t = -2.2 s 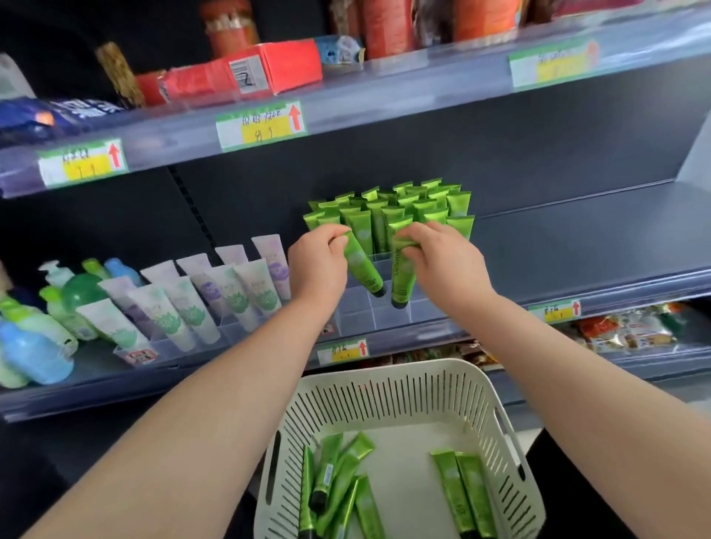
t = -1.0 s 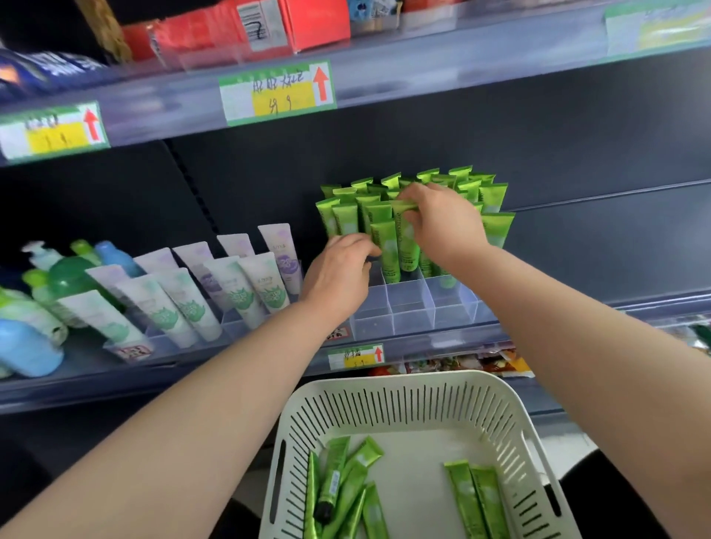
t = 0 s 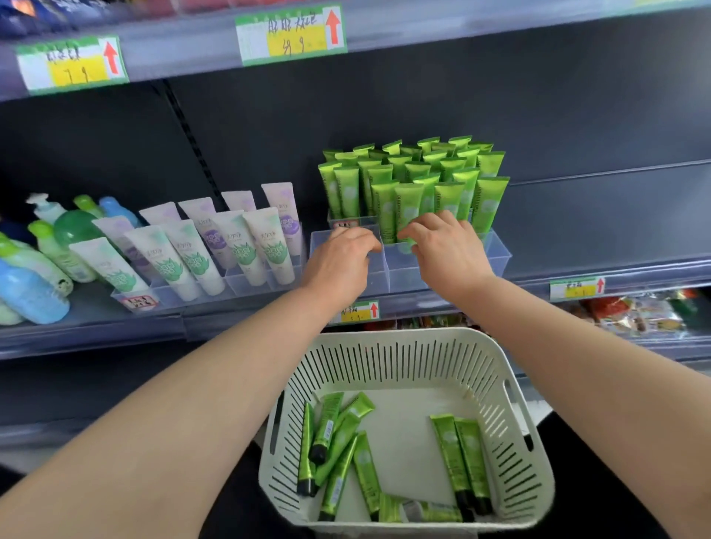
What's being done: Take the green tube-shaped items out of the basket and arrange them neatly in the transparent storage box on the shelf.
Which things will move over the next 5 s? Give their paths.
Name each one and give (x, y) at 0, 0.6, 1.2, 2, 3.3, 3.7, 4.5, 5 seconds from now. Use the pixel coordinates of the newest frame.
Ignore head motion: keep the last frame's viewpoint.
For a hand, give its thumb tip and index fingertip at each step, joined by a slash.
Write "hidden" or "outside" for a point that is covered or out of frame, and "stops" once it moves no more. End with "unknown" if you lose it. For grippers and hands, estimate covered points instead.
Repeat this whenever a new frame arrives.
green tube with black cap: (424, 511) (424, 511) (424, 511) (424, 511) (405, 454) (395, 426) (371, 257) (363, 206)
green tube with black cap: (453, 466) (453, 466) (453, 466) (440, 464) (431, 438) (428, 423) (417, 266) (412, 216)
left hand: (360, 252)/(380, 243) (345, 370)/(367, 357) (363, 432)/(383, 418) (379, 465)/(394, 458) (380, 431)/(383, 425) (380, 393)/(379, 398) (337, 208)/(348, 212) (343, 157)/(351, 159)
right hand: (424, 244)/(404, 226) (413, 378)/(394, 366) (457, 435)/(444, 422) (416, 430)/(411, 423) (424, 405)/(415, 401) (423, 393)/(415, 390) (423, 224)/(409, 217) (418, 178)/(408, 171)

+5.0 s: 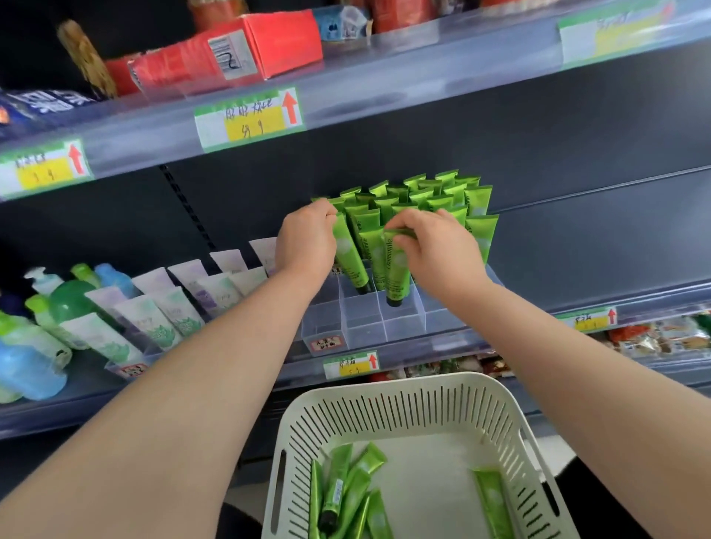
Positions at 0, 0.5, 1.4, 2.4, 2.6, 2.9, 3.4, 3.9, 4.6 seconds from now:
green tube with black cap: (350, 256) (350, 264) (342, 271) stops
green tube with black cap: (397, 269) (398, 270) (362, 271) stops
green tube with black cap: (379, 517) (379, 517) (379, 517) (379, 517) (379, 517) (379, 517) (389, 535) outside (433, 526)
left hand: (324, 211)/(333, 211) (328, 239)/(344, 213) (306, 291)/(329, 273) (330, 410)/(352, 399) (341, 453)/(358, 439) (344, 473)/(355, 460) (339, 477)/(355, 454) (352, 483)/(368, 464) (353, 481)/(372, 461)
right hand: (400, 229)/(390, 222) (397, 234)/(387, 226) (360, 247)/(342, 237) (397, 418)/(376, 405) (401, 472)/(381, 458) (400, 511)/(380, 496) outside/(388, 530) (423, 515)/(426, 505) (415, 512)/(424, 506)

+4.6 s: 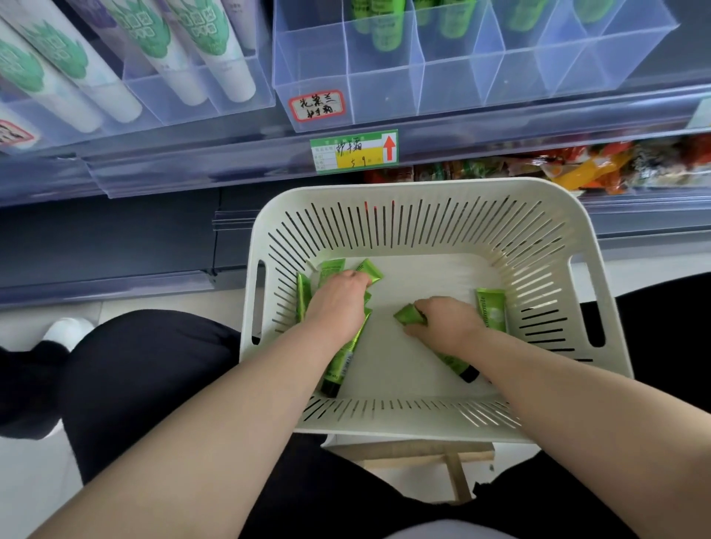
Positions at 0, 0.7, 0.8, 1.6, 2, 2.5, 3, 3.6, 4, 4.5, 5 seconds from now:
green tube with black cap: hidden (334, 347) (336, 340) (347, 121) outside outside outside outside stops
green tube with black cap: (438, 343) (431, 309) (432, 312) (457, 143) outside outside outside outside outside stops
left hand: (346, 296)/(367, 278) (355, 300)/(361, 297) (357, 299)/(364, 298) (302, 11)/(320, 14) outside outside outside (202, 50)/(254, 28) (226, 72)/(269, 54) (348, 181)/(356, 162) (374, 293)/(385, 282)
right hand: (409, 325)/(420, 321) (420, 288)/(418, 282) (421, 285)/(418, 280) (477, 54)/(463, 40) outside outside outside outside outside (421, 183)/(417, 163) (477, 307)/(473, 285)

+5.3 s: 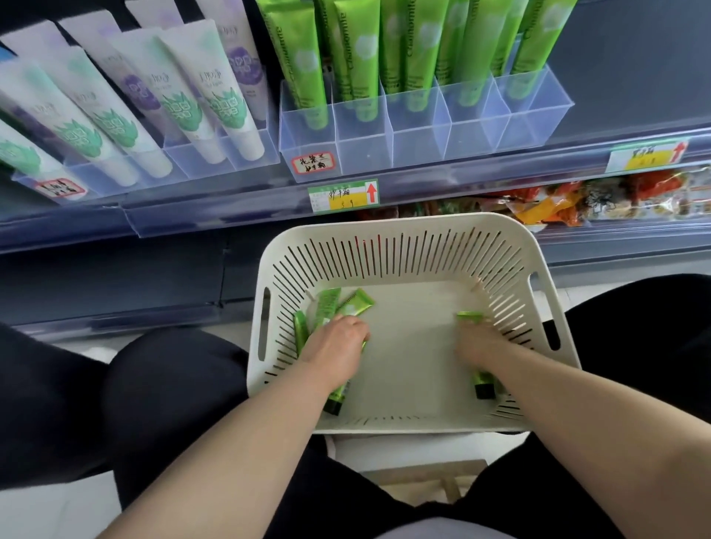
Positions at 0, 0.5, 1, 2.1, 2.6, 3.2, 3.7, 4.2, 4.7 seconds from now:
green tube with black cap: (339, 391) (350, 366) (358, 339) (366, 321) (391, 152) (517, 6) (486, 73) (471, 85) (471, 85)
green tube with black cap: (478, 356) (448, 354) (434, 325) (432, 313) (479, 172) (540, 72) (549, 64) (551, 66) (553, 68)
left hand: (356, 341)/(372, 332) (351, 339)/(361, 332) (347, 356)/(351, 337) (376, 294)/(373, 289) (404, 112)/(399, 79) outside (485, 18)/outside (440, 12)/outside (333, 174)/(362, 147)
right hand: (466, 343)/(464, 333) (447, 348)/(432, 317) (422, 296)/(423, 290) (421, 282)/(421, 277) (494, 121)/(485, 105) (576, 7)/outside outside (549, 20)/outside (434, 202)/(413, 180)

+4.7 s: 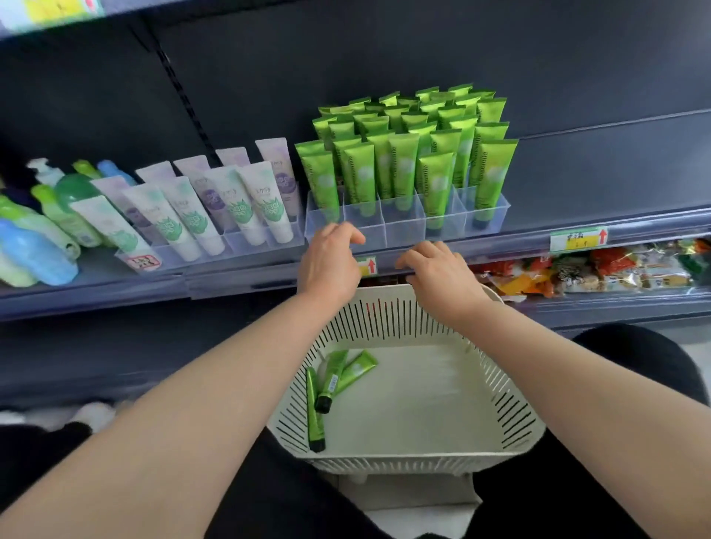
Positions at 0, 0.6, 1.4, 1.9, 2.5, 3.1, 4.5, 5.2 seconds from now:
green tube with black cap: (330, 380) (336, 353) (370, 406) (358, 405) (362, 354) (364, 210) (358, 201) (358, 201)
green tube with black cap: (353, 371) (353, 371) (353, 371) (389, 422) (401, 352) (410, 200) (407, 193) (407, 193)
left hand: (340, 253)/(361, 236) (339, 372)/(343, 370) (382, 388)/(378, 398) (365, 380)/(354, 384) (366, 328)/(362, 323) (362, 170)/(359, 165) (336, 158)/(351, 147) (331, 373)/(331, 364)
right hand: (414, 273)/(398, 258) (402, 365)/(386, 355) (422, 397)/(418, 379) (394, 403)/(401, 381) (400, 331)/(390, 325) (421, 162)/(409, 146) (412, 201)/(389, 174) (393, 346)/(371, 326)

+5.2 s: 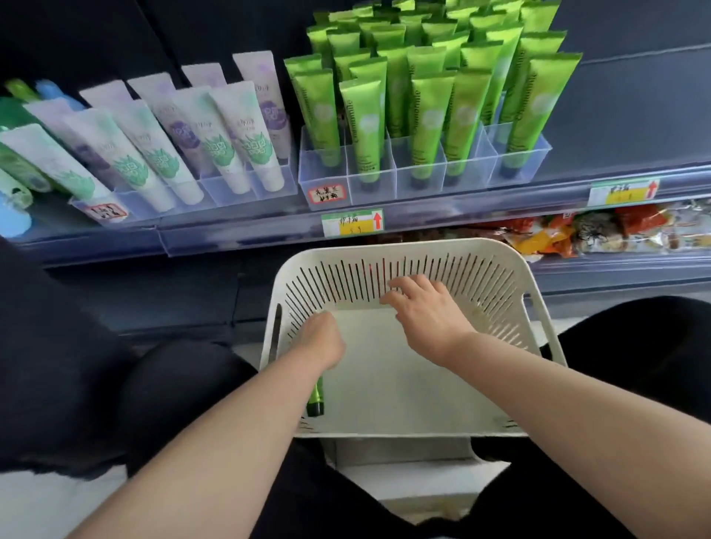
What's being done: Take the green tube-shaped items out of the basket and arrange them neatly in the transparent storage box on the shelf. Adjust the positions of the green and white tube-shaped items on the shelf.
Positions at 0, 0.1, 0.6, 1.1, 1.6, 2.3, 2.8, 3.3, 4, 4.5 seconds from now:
green tube with black cap: (315, 393) (318, 376) (346, 369) (377, 360) (385, 363) (361, 340) (332, 144) (313, 115) (338, 152) (338, 152)
left hand: (332, 337)/(332, 328) (326, 365)/(327, 361) (347, 368)/(352, 347) (354, 358)/(343, 343) (375, 355)/(365, 317) (362, 301)/(363, 299) (301, 85)/(309, 79) (299, 68)/(311, 70) (383, 19)/(392, 20) (516, 4)/outside
right hand: (402, 312)/(377, 288) (406, 331)/(381, 308) (409, 361)/(387, 344) (416, 362)/(393, 344) (424, 354)/(407, 337) (414, 298)/(402, 280) (414, 128)/(385, 116) (381, 84)/(351, 53) (487, 63)/(463, 28) (555, 61)/(560, 10)

